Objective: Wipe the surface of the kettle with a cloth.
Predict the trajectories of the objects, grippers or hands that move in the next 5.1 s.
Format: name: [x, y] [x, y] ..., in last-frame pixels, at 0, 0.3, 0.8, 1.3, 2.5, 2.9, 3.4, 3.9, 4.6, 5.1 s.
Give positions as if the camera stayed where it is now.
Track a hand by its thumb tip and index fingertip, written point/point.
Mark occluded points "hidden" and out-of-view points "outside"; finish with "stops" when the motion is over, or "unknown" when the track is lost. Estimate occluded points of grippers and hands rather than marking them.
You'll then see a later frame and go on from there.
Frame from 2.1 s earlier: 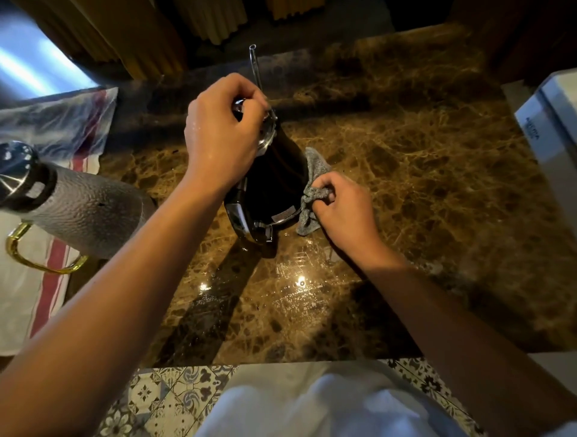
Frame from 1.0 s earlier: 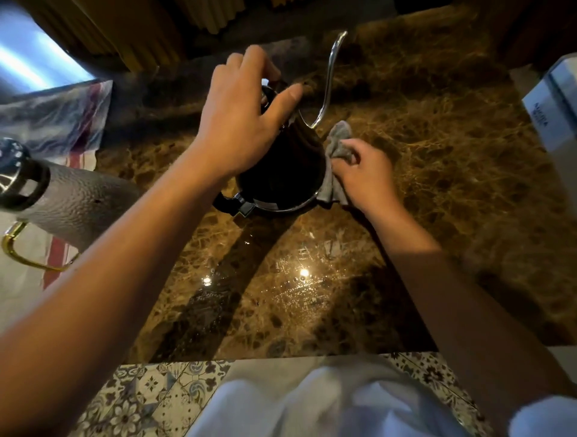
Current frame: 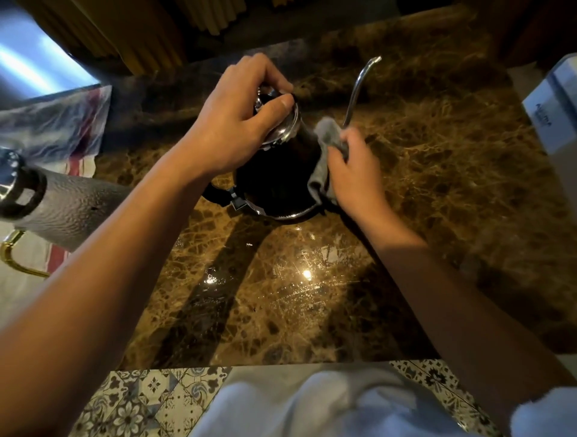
black gooseneck kettle: [279, 164] [275, 160] [277, 152] [281, 164] [282, 159] [280, 161] [285, 167] [293, 166] [299, 165] [299, 170]
small gray cloth: [325, 160] [299, 140] [270, 192] [335, 161] [285, 242] [308, 230] [343, 202] [354, 174] [294, 228] [351, 184]
left hand: [288, 97]/[285, 87] [286, 95]/[284, 87] [286, 96]/[284, 83] [291, 97]/[289, 88] [281, 81]/[283, 77] [283, 81]/[283, 77] [298, 98]/[298, 90] [317, 110]/[294, 85] [313, 90]/[293, 71] [304, 94]/[299, 83]
right hand: [329, 146]/[329, 153] [312, 117]/[311, 125] [274, 175]/[288, 172] [340, 155]/[335, 170] [299, 224]/[301, 220] [318, 212]/[321, 214] [356, 188]/[356, 176] [360, 155]/[361, 167] [284, 234]/[289, 220] [360, 195]/[356, 179]

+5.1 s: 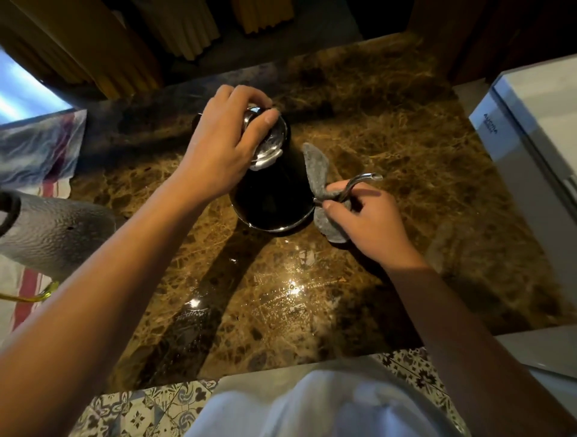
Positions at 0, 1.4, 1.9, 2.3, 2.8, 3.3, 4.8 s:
small gray cloth: [321, 191] [290, 200] [304, 218] [291, 204] [299, 211] [287, 209] [273, 107]
left hand: [270, 112]/[266, 102] [276, 136]/[268, 114] [277, 138]/[269, 114] [275, 135]/[269, 114] [265, 135]/[269, 119] [258, 136]/[273, 117] [262, 177]/[241, 112]
right hand: [330, 201]/[325, 186] [291, 184]/[299, 168] [307, 208]/[316, 195] [290, 208]/[299, 195] [296, 207]/[304, 196] [280, 204]/[295, 196] [260, 107]/[263, 108]

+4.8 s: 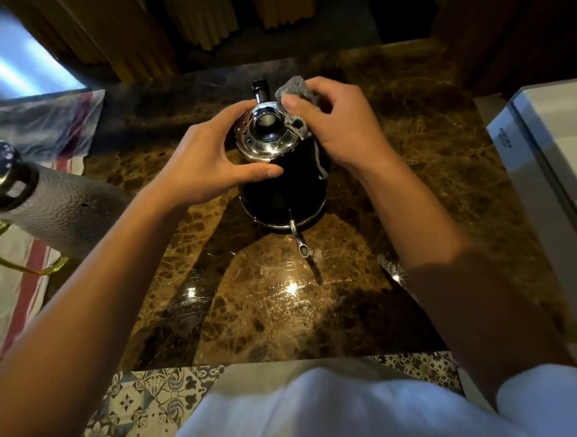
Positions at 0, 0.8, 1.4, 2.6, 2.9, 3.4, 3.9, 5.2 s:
black gooseneck kettle: [279, 171] [274, 173] [283, 181] [260, 179] [255, 175] [255, 174] [255, 176] [271, 170]
small gray cloth: [298, 101] [290, 123] [316, 168] [289, 189] [297, 202] [297, 198] [304, 182] [310, 203]
left hand: [282, 169]/[265, 103] [277, 170]/[261, 100] [302, 165]/[317, 111] [285, 156]/[290, 113] [276, 153]/[282, 112] [274, 151]/[279, 109] [266, 156]/[277, 111] [289, 146]/[283, 89]
right hand: [286, 100]/[287, 101] [281, 138]/[281, 128] [317, 163]/[318, 142] [290, 187]/[295, 173] [299, 190]/[304, 186] [286, 207]/[298, 178] [308, 181]/[308, 158] [313, 193]/[315, 172]

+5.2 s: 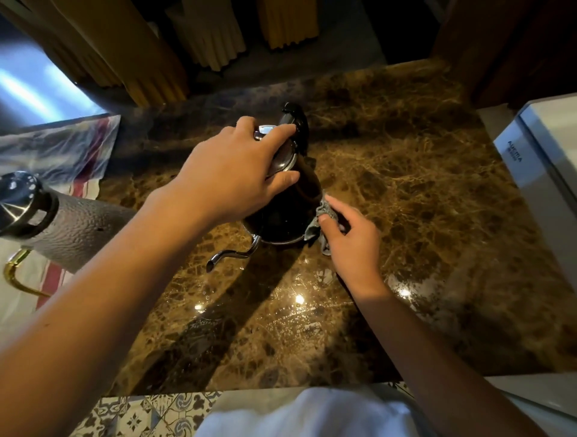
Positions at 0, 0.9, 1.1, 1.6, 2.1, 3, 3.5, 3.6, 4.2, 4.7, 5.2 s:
black gooseneck kettle: [281, 195] [288, 201] [288, 201] [287, 204] [301, 210] [296, 199] [296, 199] [297, 197] [309, 211] [312, 208] [313, 210]
small gray cloth: [320, 223] [318, 251] [294, 249] [330, 230] [325, 260] [335, 237] [314, 274] [317, 271] [350, 233] [351, 230] [354, 212]
left hand: [299, 172]/[293, 116] [322, 172]/[285, 116] [319, 168]/[284, 118] [309, 173]/[291, 122] [322, 177]/[300, 127] [326, 159]/[280, 110] [323, 152]/[278, 104] [323, 154]/[283, 108] [322, 209]/[320, 150] [315, 206]/[332, 148] [322, 203]/[320, 138]
right hand: [322, 214]/[324, 193] [309, 246]/[316, 241] [291, 232]/[297, 225] [333, 213]/[332, 202] [330, 239]/[336, 242] [337, 218]/[340, 213] [311, 246]/[313, 250] [314, 243]/[316, 244] [352, 210]/[352, 204] [353, 218]/[350, 207] [347, 197]/[349, 189]

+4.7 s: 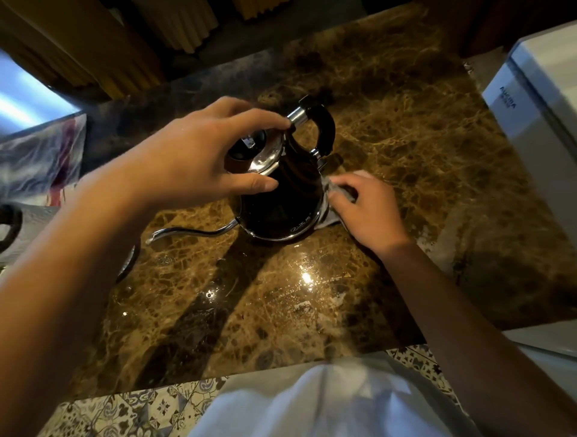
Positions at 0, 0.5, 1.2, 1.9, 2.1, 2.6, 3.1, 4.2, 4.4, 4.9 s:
black gooseneck kettle: [275, 187] [278, 189] [270, 186] [269, 186] [268, 185] [267, 186] [267, 183] [269, 182] [268, 182] [247, 177]
small gray cloth: [332, 204] [332, 185] [306, 161] [298, 166] [318, 185] [317, 193] [299, 183] [336, 108] [303, 116] [277, 127]
left hand: [274, 185]/[290, 119] [284, 180]/[278, 109] [273, 180]/[269, 112] [275, 182]/[263, 107] [274, 184]/[262, 108] [274, 191]/[260, 112] [267, 193]/[259, 108] [231, 131]/[210, 124] [248, 135]/[222, 136] [214, 125]/[191, 129]
right hand: [332, 191]/[329, 180] [324, 169]/[324, 161] [317, 145]/[310, 128] [309, 159]/[297, 136] [327, 175]/[316, 158] [325, 188]/[319, 167] [307, 178]/[304, 161] [351, 97]/[330, 72] [307, 93]/[281, 101] [262, 78]/[264, 113]

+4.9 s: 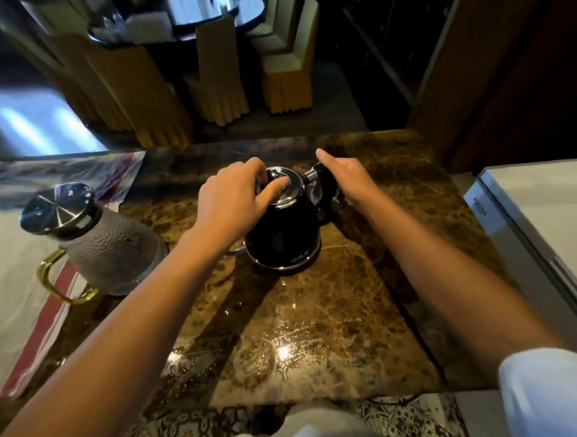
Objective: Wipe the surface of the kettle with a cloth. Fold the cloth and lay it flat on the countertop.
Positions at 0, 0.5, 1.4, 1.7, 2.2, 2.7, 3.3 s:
black gooseneck kettle: [282, 221] [253, 230] [242, 224] stops
small gray cloth: [317, 187] [273, 284] [310, 306] [374, 254] [426, 233] [374, 260] [416, 226]
left hand: [287, 174]/[263, 175] [239, 181]/[242, 178] [305, 246]/[322, 247] [390, 224]/[390, 205] [436, 196]/[437, 196] [391, 211]/[400, 205] [410, 193]/[407, 197]
right hand: [316, 153]/[309, 176] [268, 247]/[256, 251] [327, 266]/[322, 250] [410, 215]/[408, 215] [439, 212]/[432, 172] [413, 236]/[403, 218] [469, 205]/[465, 203]

